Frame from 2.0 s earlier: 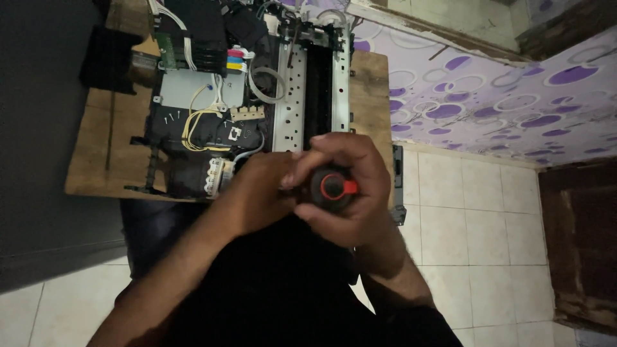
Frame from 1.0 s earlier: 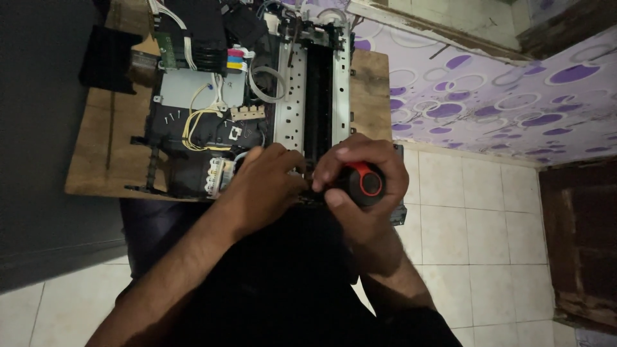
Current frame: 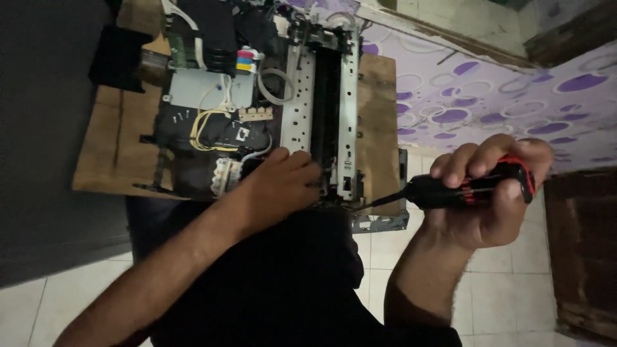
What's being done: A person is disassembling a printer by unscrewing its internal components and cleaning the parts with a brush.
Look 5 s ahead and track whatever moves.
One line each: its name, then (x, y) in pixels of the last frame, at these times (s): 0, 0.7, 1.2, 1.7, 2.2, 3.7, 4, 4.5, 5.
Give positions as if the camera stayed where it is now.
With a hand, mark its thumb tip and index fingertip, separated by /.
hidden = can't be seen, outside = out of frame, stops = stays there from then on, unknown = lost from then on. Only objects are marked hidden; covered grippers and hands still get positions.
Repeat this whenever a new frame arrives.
black and red screwdriver: (448, 192) (424, 196) (439, 199) (446, 206) (436, 203) (123, 111) (110, 104) (133, 110) (133, 110)
wooden paintbrush with red-tipped handle: (157, 44) (157, 44) (157, 44) (157, 44) (157, 44) (157, 44) (157, 44) (171, 18) (161, 11)
left hand: (305, 200)/(312, 199) (312, 200)/(319, 197) (195, 123)/(185, 115) (170, 105)/(175, 91) (131, 107)/(131, 92) (136, 133)/(88, 105) (132, 119)/(81, 80) (168, 42)/(157, 28) (155, 27)/(158, 22)
right hand: (505, 190)/(521, 155) (475, 188)/(483, 155) (504, 192)/(507, 154) (523, 189)/(517, 154) (516, 174)/(507, 155) (383, 161)/(377, 113) (392, 164)/(388, 118) (414, 161)/(406, 136) (424, 161)/(413, 144)

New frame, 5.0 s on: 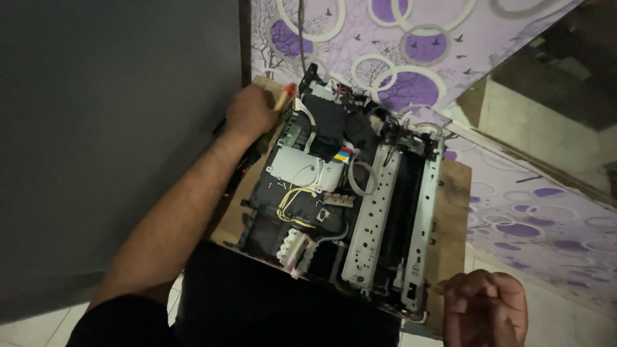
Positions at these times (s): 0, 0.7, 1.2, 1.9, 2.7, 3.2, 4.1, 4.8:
wooden paintbrush with red-tipped handle: (279, 104) (352, 267) (425, 344) (490, 191) (486, 260) (484, 317) (493, 327) (418, 254)
left hand: (270, 114)/(273, 110) (342, 269)/(341, 260) (390, 340)/(406, 312) (310, 295)/(317, 278) (328, 325)/(339, 317) (331, 329)/(341, 333) (325, 305)/(338, 286) (343, 333)/(353, 271)
right hand: (503, 304)/(490, 281) outside/(449, 292) outside/(419, 323) (475, 200)/(479, 186) (469, 259)/(482, 240) (466, 316)/(474, 313) (462, 325)/(475, 316) (402, 257)/(408, 265)

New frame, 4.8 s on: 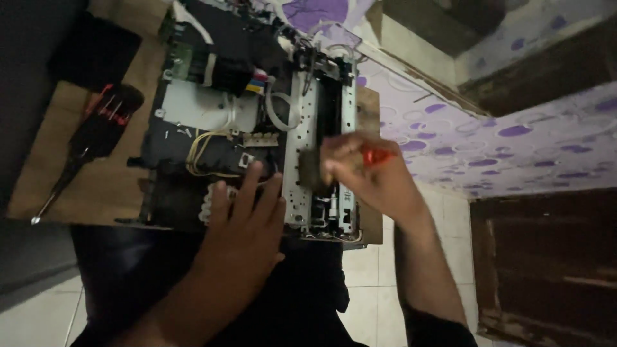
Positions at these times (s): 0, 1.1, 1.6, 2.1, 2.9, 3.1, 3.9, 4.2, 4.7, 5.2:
wooden paintbrush with red-tipped handle: (339, 162) (329, 204) (366, 199) (350, 185) (350, 129) (357, 144) (338, 132) (343, 94) (344, 113) (335, 171)
left hand: (280, 258)/(278, 197) (275, 220)/(285, 192) (275, 236)/(292, 177) (278, 227)/(285, 206) (279, 232)/(285, 202) (279, 229)/(280, 204) (281, 233)/(282, 204) (283, 235)/(285, 197) (281, 232)/(284, 201) (282, 257)/(282, 203)
right hand: (325, 168)/(331, 175) (315, 217)/(330, 207) (351, 206)/(365, 203) (335, 195)/(344, 188) (338, 124)/(338, 122) (346, 143)/(349, 155) (328, 129)/(330, 147) (336, 89)/(336, 98) (332, 110)/(329, 115) (325, 169)/(324, 170)

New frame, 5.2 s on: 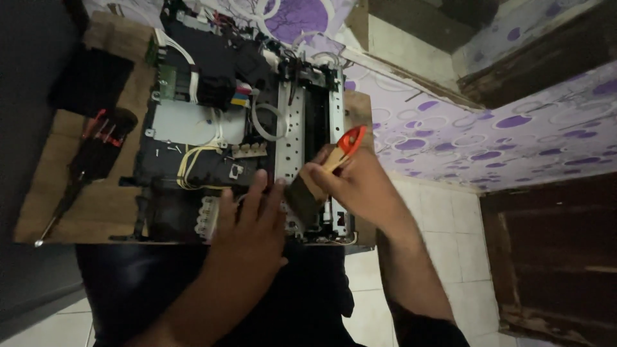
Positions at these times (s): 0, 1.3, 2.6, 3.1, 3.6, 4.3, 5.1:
wooden paintbrush with red-tipped handle: (324, 173) (337, 172) (346, 209) (354, 178) (381, 173) (390, 174) (401, 220)
left hand: (282, 261)/(278, 209) (242, 231)/(259, 209) (282, 262)/(278, 206) (284, 260)/(276, 208) (287, 249)/(275, 209) (290, 244)/(281, 198) (293, 244)/(281, 196)
right hand: (314, 172)/(314, 174) (320, 167)/(315, 162) (335, 208)/(329, 209) (340, 182)/(338, 180) (373, 168)/(367, 169) (378, 169)/(377, 169) (381, 214)/(381, 211)

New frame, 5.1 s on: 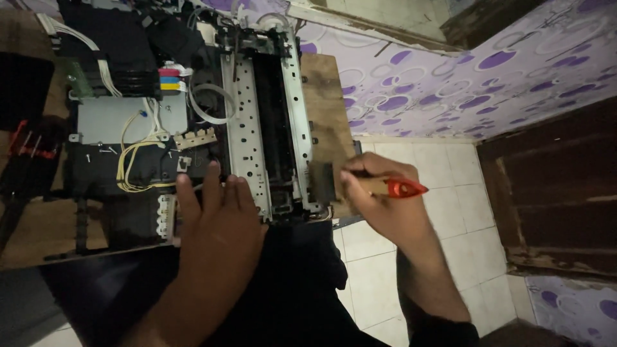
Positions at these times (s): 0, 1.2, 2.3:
wooden paintbrush with red-tipped handle: (362, 185) (374, 153) (340, 94)
right hand: (340, 182)/(339, 179) (360, 152)/(354, 143) (328, 86)/(328, 88)

